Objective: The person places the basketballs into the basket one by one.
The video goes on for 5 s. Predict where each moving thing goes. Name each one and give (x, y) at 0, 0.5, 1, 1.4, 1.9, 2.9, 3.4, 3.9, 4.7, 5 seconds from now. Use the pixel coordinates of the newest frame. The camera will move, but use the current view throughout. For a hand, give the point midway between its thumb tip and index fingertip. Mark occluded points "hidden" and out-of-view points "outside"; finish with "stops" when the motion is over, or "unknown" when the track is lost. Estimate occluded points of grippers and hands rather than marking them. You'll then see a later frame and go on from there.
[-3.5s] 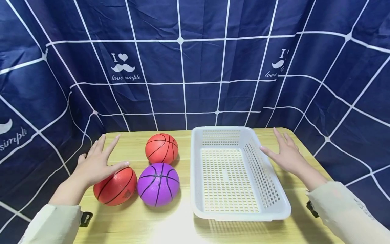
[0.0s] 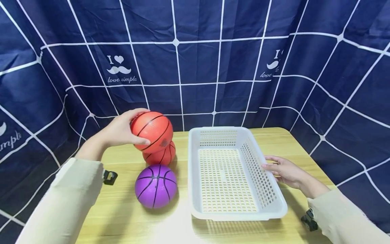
red mini basketball: (152, 132) (186, 128) (212, 131) (224, 137) (233, 142) (236, 146) stops
left hand: (154, 126) (190, 121) (217, 125) (229, 131) (238, 137) (240, 141) (239, 140) (229, 123) (187, 121) (174, 133)

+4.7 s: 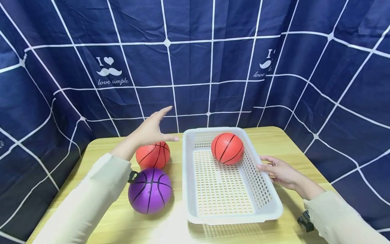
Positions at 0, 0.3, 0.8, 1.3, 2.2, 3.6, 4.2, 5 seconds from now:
purple mini basketball: (150, 191) (150, 191) (150, 191) (150, 191) (148, 192) (206, 158) (229, 170) (240, 190)
left hand: (180, 123) (166, 136) (151, 161) (145, 181) (145, 187) (204, 150) (232, 163) (247, 181)

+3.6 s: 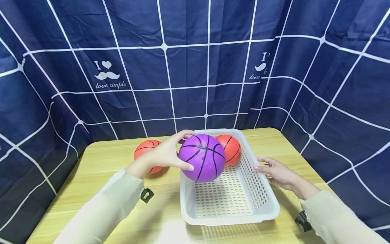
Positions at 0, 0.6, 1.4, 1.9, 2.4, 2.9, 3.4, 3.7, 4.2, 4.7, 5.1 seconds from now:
purple mini basketball: (202, 158) (225, 171) (237, 190) (240, 192) (240, 192) (238, 191) (234, 189) stops
left hand: (201, 152) (229, 164) (244, 182) (247, 185) (247, 182) (245, 181) (242, 174) (231, 161) (202, 144) (167, 137) (152, 141)

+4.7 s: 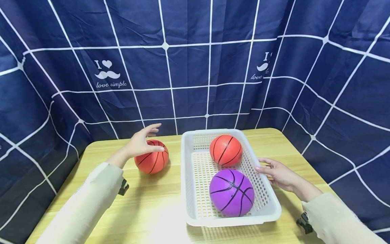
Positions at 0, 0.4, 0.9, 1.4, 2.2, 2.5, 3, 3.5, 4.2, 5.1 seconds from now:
red mini basketball: (152, 157) (152, 157) (152, 157) (151, 157) (164, 138) (176, 136) (194, 141) (202, 151) (205, 159) (204, 163)
left hand: (167, 137) (152, 141) (151, 151) (150, 153) (164, 133) (175, 131) (195, 137) (204, 147) (209, 155) (203, 163)

